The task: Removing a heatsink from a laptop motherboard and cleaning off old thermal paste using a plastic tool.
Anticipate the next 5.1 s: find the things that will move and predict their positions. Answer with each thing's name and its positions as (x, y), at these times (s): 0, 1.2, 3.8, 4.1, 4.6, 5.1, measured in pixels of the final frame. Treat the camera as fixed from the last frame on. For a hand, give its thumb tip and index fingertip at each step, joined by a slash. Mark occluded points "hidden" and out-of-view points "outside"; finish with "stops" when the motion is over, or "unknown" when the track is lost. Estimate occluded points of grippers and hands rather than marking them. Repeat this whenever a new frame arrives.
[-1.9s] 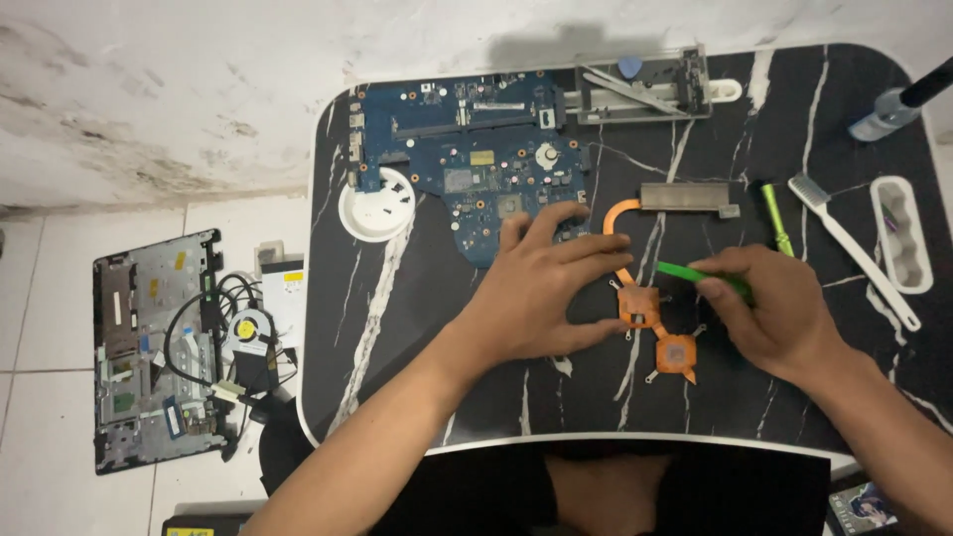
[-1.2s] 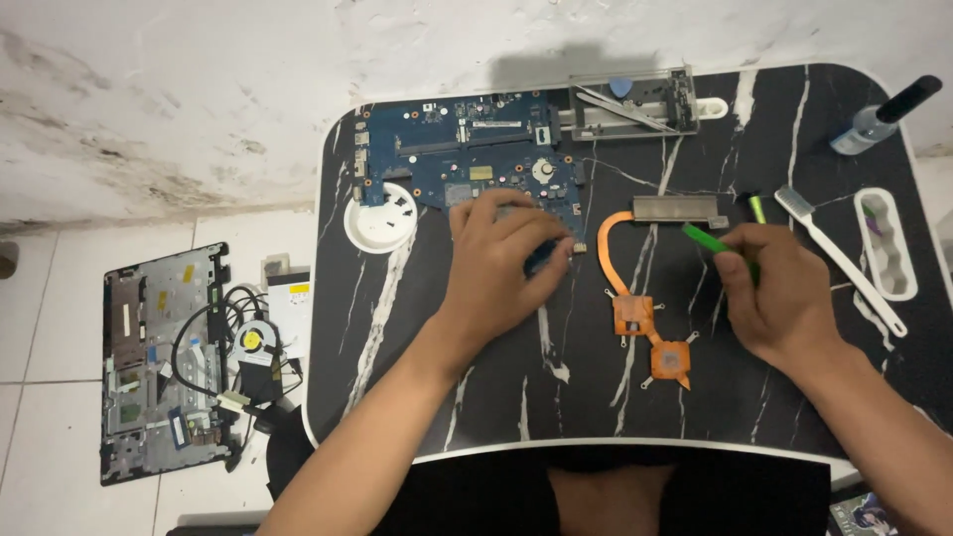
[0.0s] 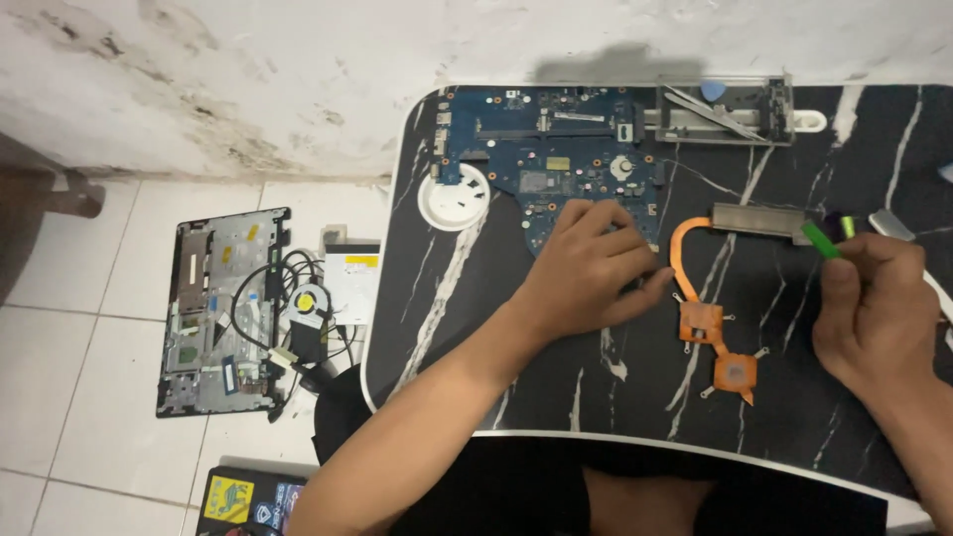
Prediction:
green plastic pry tool: (826, 246) (812, 249) hidden (817, 196) (746, 216) (734, 224)
clear plastic bag: hidden hidden outside (700, 252) (678, 277) (663, 294)
left hand: (671, 271)/(644, 276) (662, 268)/(644, 270) (681, 224)/(692, 160) (705, 228)/(705, 176) (670, 227)/(704, 175) (649, 228)/(698, 193)
right hand: (823, 282)/(851, 245) (817, 258)/(831, 244) outside (766, 239)/(773, 227) (752, 231)/(749, 219) (748, 232)/(747, 253)

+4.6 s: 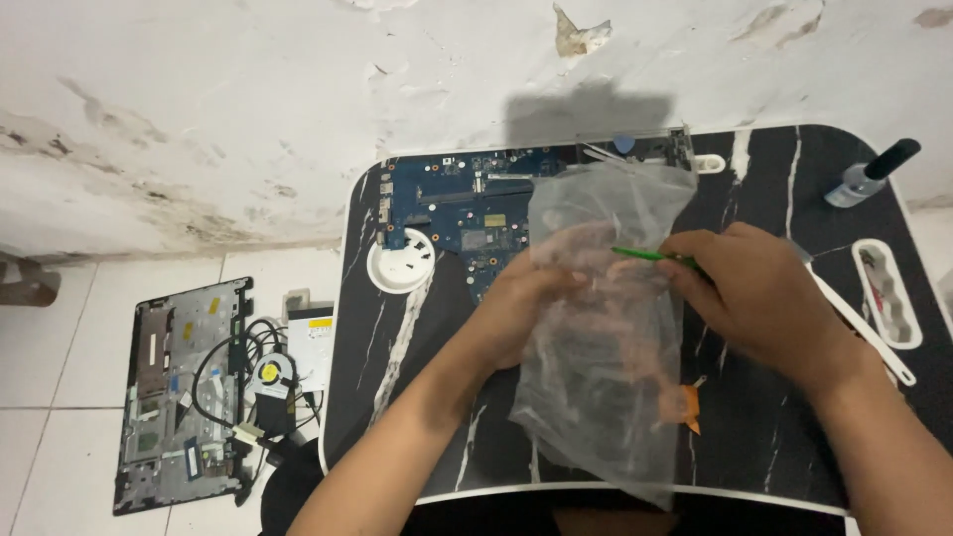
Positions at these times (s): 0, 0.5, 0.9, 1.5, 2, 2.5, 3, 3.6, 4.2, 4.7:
green plastic pry tool: (661, 256) (654, 263) (670, 263) (678, 258) (697, 244) (687, 260) (654, 261) (663, 264) (767, 191) (888, 167)
clear plastic bag: (605, 320) (594, 337) (584, 311) (587, 316) (586, 320) (587, 319) (606, 332) (579, 315) (586, 316) (641, 275)
left hand: (590, 276)/(616, 225) (572, 278)/(613, 240) (560, 269)/(606, 241) (557, 277)/(614, 241) (555, 272)/(607, 233) (547, 242)/(595, 232) (587, 278)/(619, 251) (605, 282)/(608, 279) (608, 293)/(629, 278) (551, 270)/(627, 268)
right hand: (668, 270)/(666, 258) (666, 271)/(671, 288) (698, 279)/(677, 255) (664, 256)/(669, 277) (691, 246)/(688, 245) (680, 257)/(681, 266) (642, 264)/(646, 272) (642, 272)/(642, 276) (739, 204)/(712, 220) (761, 207)/(833, 208)

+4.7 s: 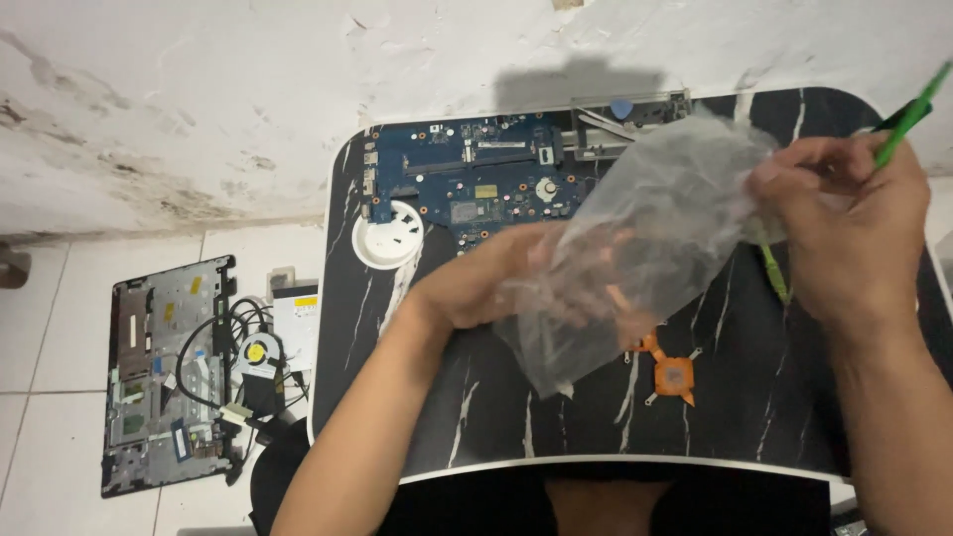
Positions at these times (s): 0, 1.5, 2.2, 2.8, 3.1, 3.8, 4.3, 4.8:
green plastic pry tool: (904, 127) (812, 147) (678, 319) (681, 310) (673, 313) (675, 314) (665, 314) (668, 325)
clear plastic bag: (640, 246) (607, 152) stops
left hand: (547, 240)/(626, 238) (517, 215)/(527, 188) (622, 362)/(621, 293) (617, 351)/(614, 301) stops
right hand: (766, 173)/(843, 172) (849, 158)/(812, 196) (680, 321)/(664, 315) (667, 320)/(684, 322) (652, 324)/(677, 328) (655, 325)/(676, 329) (647, 328)/(669, 328) (645, 341)/(664, 342)

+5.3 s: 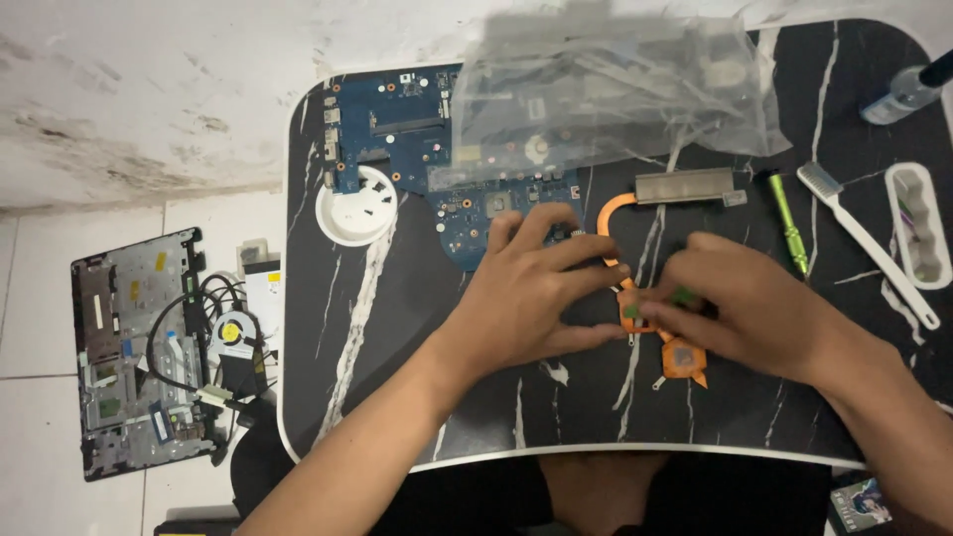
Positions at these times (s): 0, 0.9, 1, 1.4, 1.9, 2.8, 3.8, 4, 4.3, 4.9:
right hand: (651, 319)/(659, 316) (650, 308)/(672, 313) (648, 308)/(674, 311) (653, 313)/(678, 318) (657, 312)/(681, 317) (670, 306)/(690, 306) (661, 315)/(680, 313) (671, 312)/(694, 314) (676, 306)/(699, 311) (662, 312)/(681, 308)

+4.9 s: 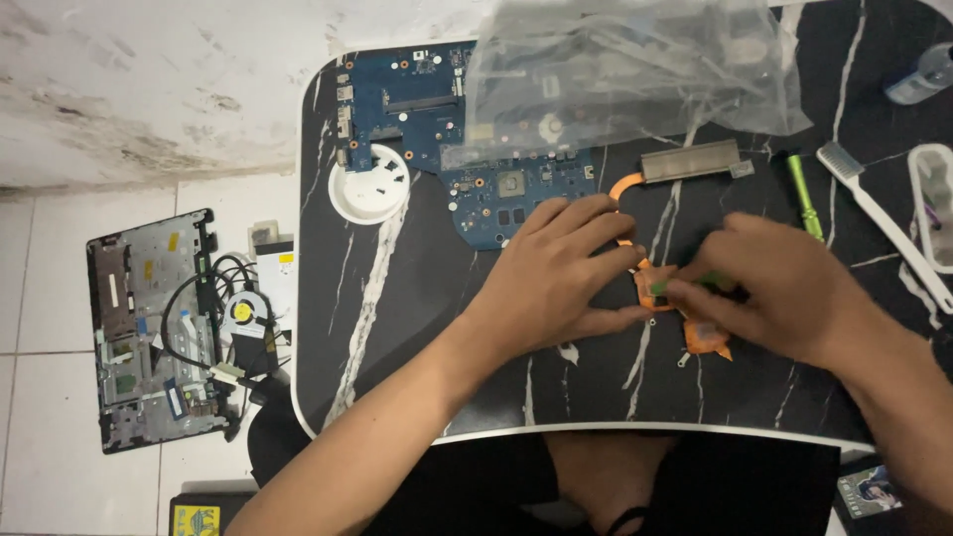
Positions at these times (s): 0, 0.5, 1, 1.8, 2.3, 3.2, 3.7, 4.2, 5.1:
green plastic pry tool: (697, 281) (694, 277) (711, 266) (699, 272) (696, 272) (689, 274) (691, 278) (696, 273) (714, 282)
right hand: (677, 295)/(697, 292) (671, 289)/(690, 294) (694, 277)/(724, 283) (682, 283)/(700, 279) (678, 284)/(700, 282) (669, 286)/(685, 285) (670, 288)/(686, 285) (672, 282)/(703, 288) (695, 291)/(711, 301)

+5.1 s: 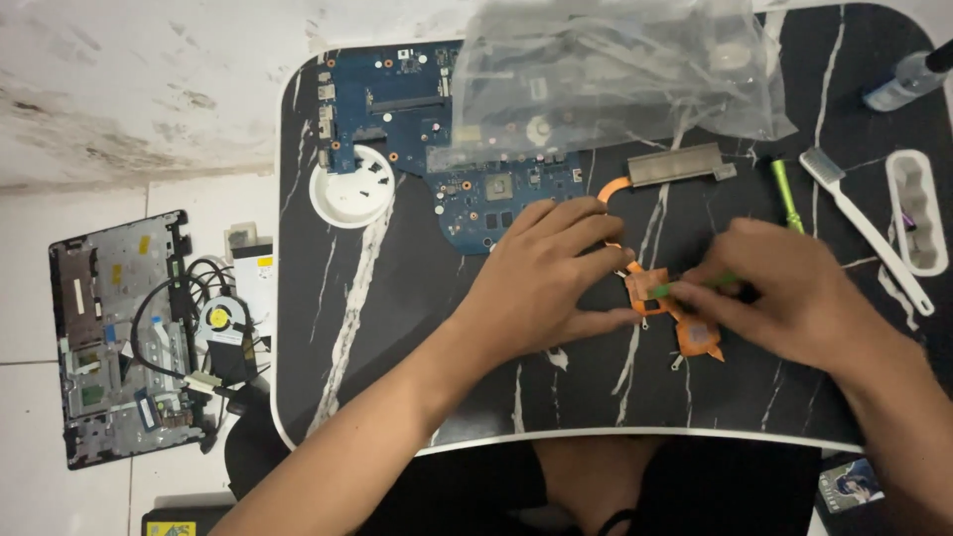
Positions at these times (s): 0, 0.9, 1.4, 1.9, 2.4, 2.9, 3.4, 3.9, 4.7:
green plastic pry tool: (701, 284) (711, 276) (890, 365) (759, 236) (778, 126) (642, 121) (619, 145) (614, 151) (618, 139)
clear plastic bag: (614, 79) (614, 79) (614, 79) (614, 79) (614, 79) (661, 81) (683, 82) (688, 81) (671, 87)
left hand: (639, 312)/(624, 263) (637, 315)/(626, 262) (641, 315)/(627, 266) (640, 320)/(628, 261) (543, 126)/(482, 92) (519, 128)/(518, 120) (557, 147)/(560, 137) (560, 155)/(571, 149) (553, 133)/(568, 135)
right hand: (683, 293)/(698, 303) (691, 285)/(706, 293) (902, 370)/(866, 359) (785, 240)/(772, 255) (778, 132)/(779, 115) (644, 127)/(629, 102) (622, 154)/(609, 127) (619, 161)/(606, 138) (623, 147)/(610, 119)

